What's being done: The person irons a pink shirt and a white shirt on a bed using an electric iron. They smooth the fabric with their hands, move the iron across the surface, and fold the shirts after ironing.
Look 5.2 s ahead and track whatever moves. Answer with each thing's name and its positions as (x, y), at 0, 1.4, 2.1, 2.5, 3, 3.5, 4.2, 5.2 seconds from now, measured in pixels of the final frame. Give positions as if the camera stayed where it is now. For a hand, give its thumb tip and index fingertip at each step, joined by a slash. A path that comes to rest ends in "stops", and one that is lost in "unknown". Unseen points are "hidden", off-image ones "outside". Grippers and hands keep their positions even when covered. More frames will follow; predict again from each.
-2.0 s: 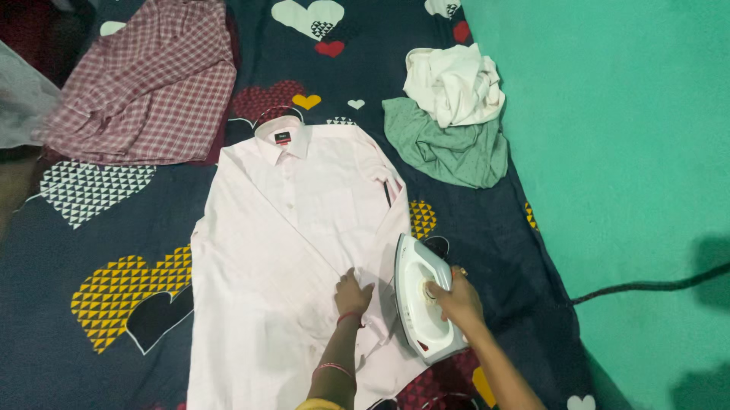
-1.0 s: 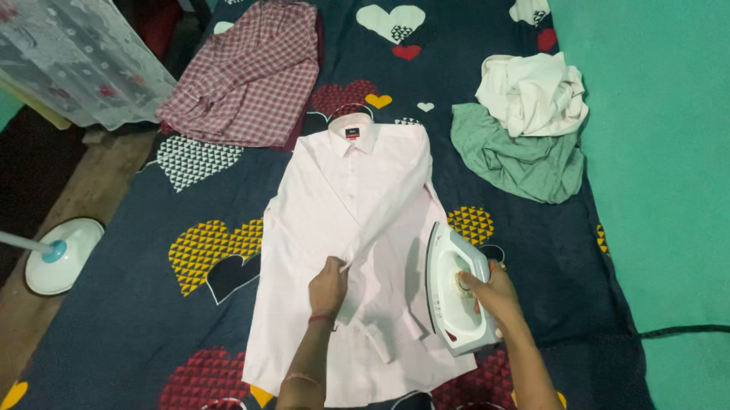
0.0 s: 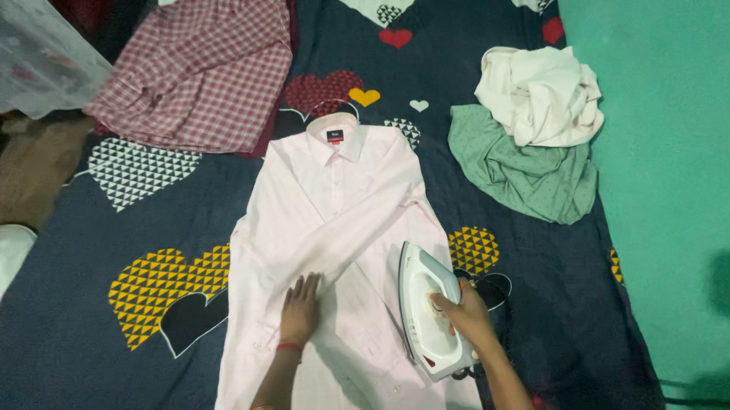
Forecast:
white electric iron: (432, 311) (433, 259) (382, 187) (383, 180) (385, 162) (391, 163) (391, 187) (356, 199)
pale pink collared shirt: (340, 273) (324, 246) (331, 235) stops
left hand: (314, 301)/(317, 272) (388, 210)/(384, 204) (344, 208)/(327, 191) (342, 205)/(324, 190) (339, 205)/(322, 189) (337, 209)/(320, 192) stops
right hand: (435, 296)/(442, 289) (431, 252)/(444, 252) (377, 173)/(397, 163) (378, 165)/(396, 161) (383, 147)/(403, 142) (391, 147)/(413, 140) (386, 170)/(408, 165) (350, 187)/(372, 178)

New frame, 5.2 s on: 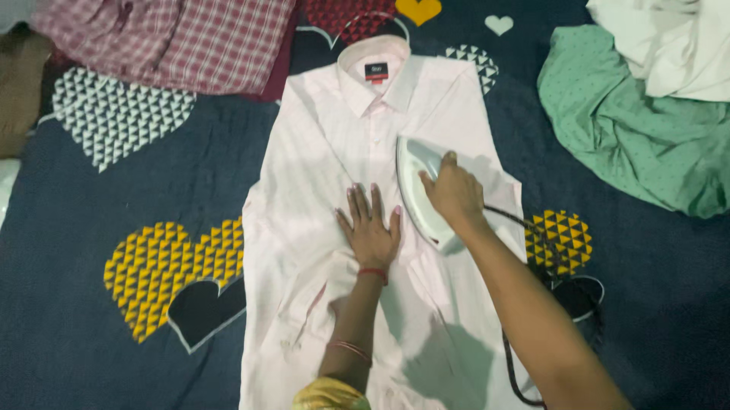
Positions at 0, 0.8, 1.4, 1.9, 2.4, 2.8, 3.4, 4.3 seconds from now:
white electric iron: (430, 191) (420, 231) (423, 226) (397, 244) (366, 237) (374, 255) (355, 278) (344, 285)
pale pink collared shirt: (384, 233) (384, 233) (397, 243) (380, 262) stops
left hand: (396, 210)/(371, 185) (363, 238)/(324, 213) (313, 301)/(298, 282) (333, 286)/(320, 258) (333, 295)/(314, 269) (331, 303)/(310, 275) (332, 310)/(309, 282) (331, 314)/(309, 287)
right hand: (423, 175)/(454, 160) (409, 211)/(437, 194) (409, 205)/(440, 183) (381, 229)/(408, 208) (352, 221)/(376, 204) (360, 241)/(387, 223) (342, 270)/(370, 252) (335, 279)/(360, 258)

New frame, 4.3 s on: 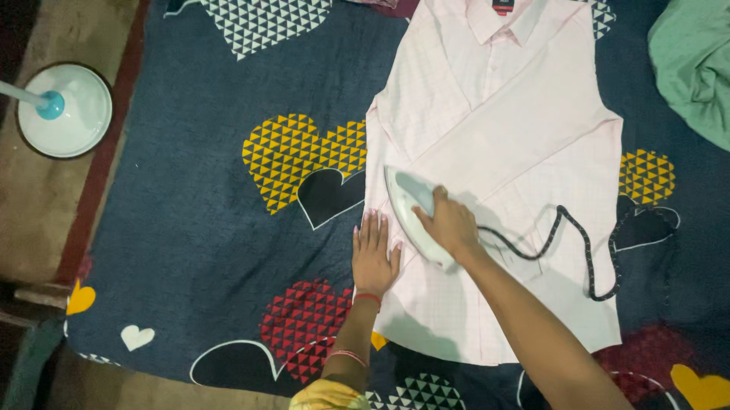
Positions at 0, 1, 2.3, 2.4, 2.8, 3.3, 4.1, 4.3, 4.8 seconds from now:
white electric iron: (420, 215) (414, 225) (707, 270) (720, 271) outside outside outside outside outside
left hand: (399, 242)/(383, 214) (403, 249)/(379, 222) outside outside outside outside outside outside outside
right hand: (415, 207)/(438, 194) (411, 217)/(433, 197) outside outside outside outside outside outside outside

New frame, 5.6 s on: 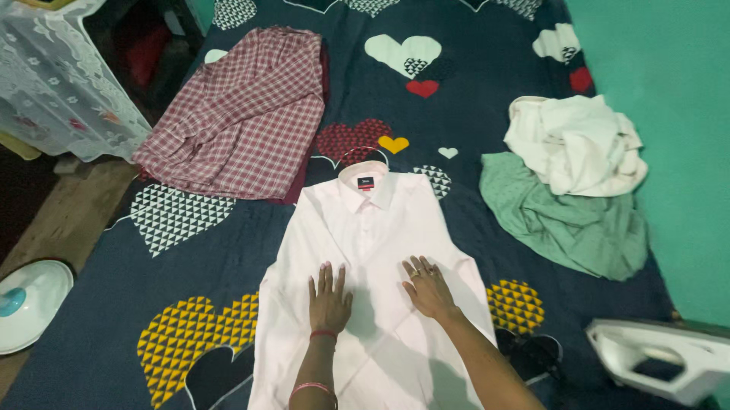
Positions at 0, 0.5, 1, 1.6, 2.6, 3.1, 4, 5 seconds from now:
pale pink collared shirt: (371, 313) (371, 313) (367, 286) (370, 293) outside outside hidden hidden
left hand: (350, 294)/(341, 267) (310, 244)/(298, 224) (313, 221)/(296, 214) (308, 216)/(303, 210) (195, 301)/(187, 289) unknown
right hand: (405, 283)/(406, 262) (394, 230)/(401, 209) (412, 211)/(425, 203) (411, 206)/(417, 198) (438, 346)/(471, 320) unknown

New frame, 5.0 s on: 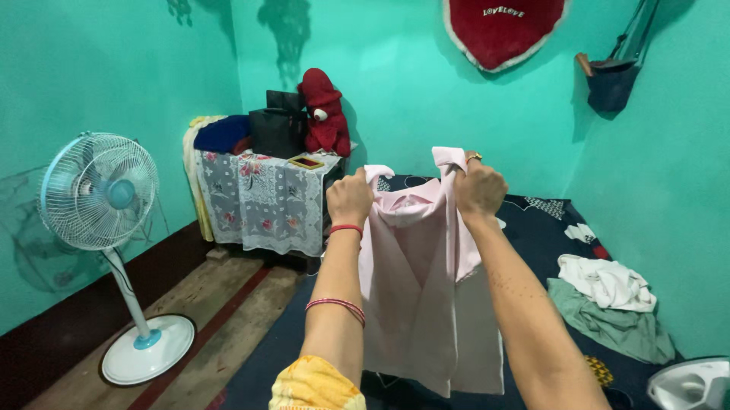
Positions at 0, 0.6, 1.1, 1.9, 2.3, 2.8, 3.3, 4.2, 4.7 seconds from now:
pale pink collared shirt: (424, 279) (376, 267) (363, 264) (320, 273) (319, 262) (321, 247) (314, 240) (337, 173) (360, 175)
left hand: (362, 180)/(360, 179) (330, 173)/(329, 171) (322, 174)/(321, 172) (307, 176)/(307, 173) (308, 170)/(309, 170) (321, 172)/(321, 167) (324, 166)/(326, 160) (337, 126)/(340, 115) (360, 128)/(362, 121)
right hand: (463, 164)/(469, 163) (431, 169)/(437, 165) (412, 170)/(419, 165) (380, 182)/(387, 172) (374, 177)/(380, 166) (378, 173)/(384, 168) (371, 166)/(377, 164) (381, 124)/(386, 119) (407, 124)/(410, 117)

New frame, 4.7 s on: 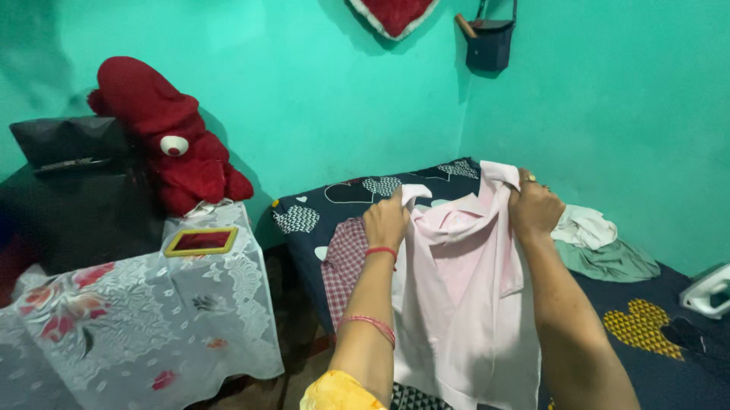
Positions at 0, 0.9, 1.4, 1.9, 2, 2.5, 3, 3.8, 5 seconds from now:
pale pink collared shirt: (465, 302) (392, 270) (380, 267) (375, 263) (374, 263) (372, 266) (374, 271) (369, 268) (389, 296)
left hand: (403, 208)/(398, 192) (356, 211)/(355, 199) (345, 221)/(341, 218) (336, 233)/(342, 235) (334, 234)/(343, 238) (342, 243)/(344, 244) (354, 251)/(357, 257) (337, 247)/(331, 243) (335, 270)/(328, 258)
right hand: (517, 187)/(521, 173) (433, 191)/(435, 184) (409, 202)/(411, 198) (400, 214)/(400, 209) (398, 216)/(398, 211) (397, 224)/(397, 219) (398, 227)/(400, 223) (394, 227)/(403, 227) (429, 304)/(441, 299)

